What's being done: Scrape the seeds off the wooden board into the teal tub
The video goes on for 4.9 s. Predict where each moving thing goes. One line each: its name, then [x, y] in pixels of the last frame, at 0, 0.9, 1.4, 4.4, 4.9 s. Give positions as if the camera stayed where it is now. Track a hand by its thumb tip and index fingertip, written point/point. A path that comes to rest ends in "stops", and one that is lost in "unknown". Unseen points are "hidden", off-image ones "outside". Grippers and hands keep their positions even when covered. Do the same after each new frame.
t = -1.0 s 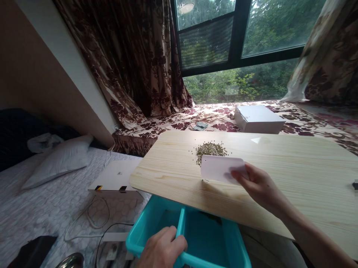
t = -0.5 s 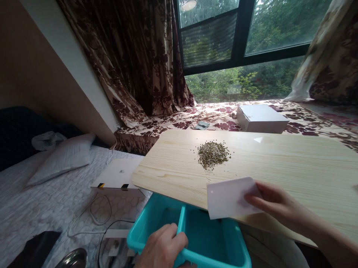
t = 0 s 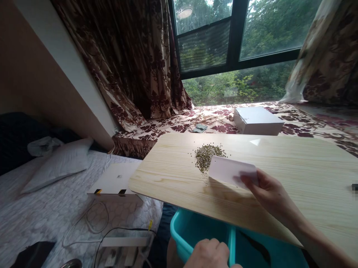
white plastic scraper: [233, 173] [221, 181] [221, 184] [242, 177] [241, 178]
teal divided tub: [203, 243] [235, 245] [235, 245] hidden [191, 242]
right hand: [239, 175]/[238, 175] [230, 182]/[231, 185] [232, 186]/[231, 189] [253, 179]/[251, 181] [251, 180]/[248, 181]

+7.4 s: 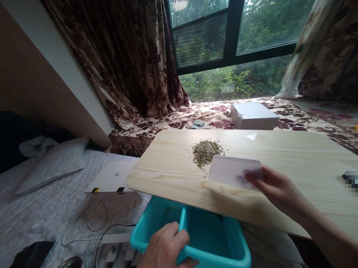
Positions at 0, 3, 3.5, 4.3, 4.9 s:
white plastic scraper: [235, 172] [200, 166] [219, 166] [212, 175] [215, 167]
teal divided tub: [190, 233] [167, 230] [172, 231] [174, 231] [176, 231]
left hand: [185, 259]/[183, 248] [168, 256]/[162, 249] [168, 260]/[165, 249] [169, 261]/[166, 251] [172, 264]/[169, 250]
right hand: [243, 175]/[242, 176] [207, 165]/[208, 169] [226, 167]/[227, 169] [220, 175]/[222, 180] [222, 170]/[223, 173]

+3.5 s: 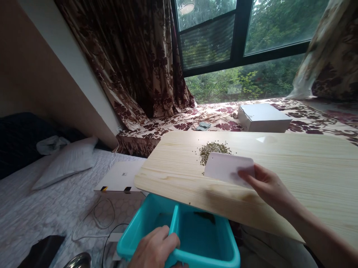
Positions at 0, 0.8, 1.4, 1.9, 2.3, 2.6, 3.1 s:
white plastic scraper: [229, 169] [222, 178] [225, 170] [223, 165] [223, 168] [220, 169] [217, 167]
left hand: [176, 263]/[173, 252] [177, 265]/[175, 254] [180, 267]/[177, 254] outside/[180, 251] [184, 266]/[181, 251] [182, 264]/[179, 251] [179, 260]/[177, 250]
right hand: [237, 171]/[237, 173] [230, 179]/[231, 184] [233, 174]/[233, 176] [229, 167]/[232, 171] [231, 169]/[234, 173] [227, 169]/[231, 176] [223, 170]/[225, 173]

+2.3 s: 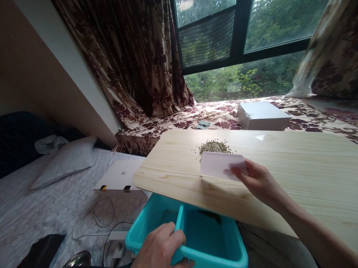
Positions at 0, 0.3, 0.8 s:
left hand: [183, 263]/[180, 248] [182, 261]/[178, 249] [178, 258]/[177, 247]
right hand: [231, 167]/[233, 171] [226, 167]/[230, 174] [223, 168]/[225, 172]

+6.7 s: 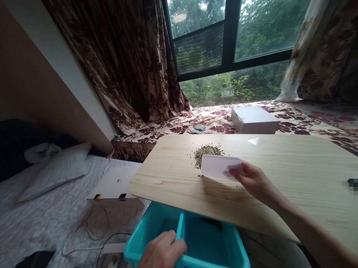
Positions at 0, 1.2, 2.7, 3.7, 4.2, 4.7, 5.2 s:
white plastic scraper: [222, 167] [221, 176] [230, 169] [217, 167] [214, 172] [206, 177] [226, 175]
teal divided tub: hidden [187, 240] [189, 240] [188, 240] [187, 240] [176, 237] [189, 239]
right hand: [228, 168]/[230, 173] [231, 177]/[231, 179] [237, 170]/[237, 171] [223, 168]/[223, 170] [221, 173]/[222, 175] [213, 177]/[215, 181] [233, 178]/[233, 178]

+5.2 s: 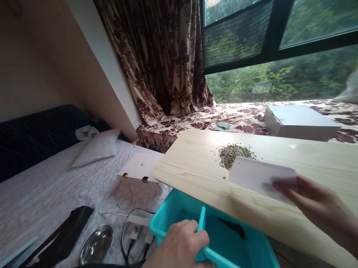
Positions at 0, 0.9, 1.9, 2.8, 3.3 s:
white plastic scraper: [262, 179] [251, 175] [245, 171] [257, 168] [246, 168]
teal divided tub: [209, 234] [210, 234] [202, 230] [211, 236] [210, 236]
left hand: outside/[201, 248] [207, 267]/[201, 248] [195, 254]/[195, 242] outside/[203, 250] outside/[201, 250]
right hand: [274, 185]/[270, 185] [262, 177]/[261, 181] [255, 174]/[256, 178] [264, 170]/[264, 171] [256, 170]/[260, 176]

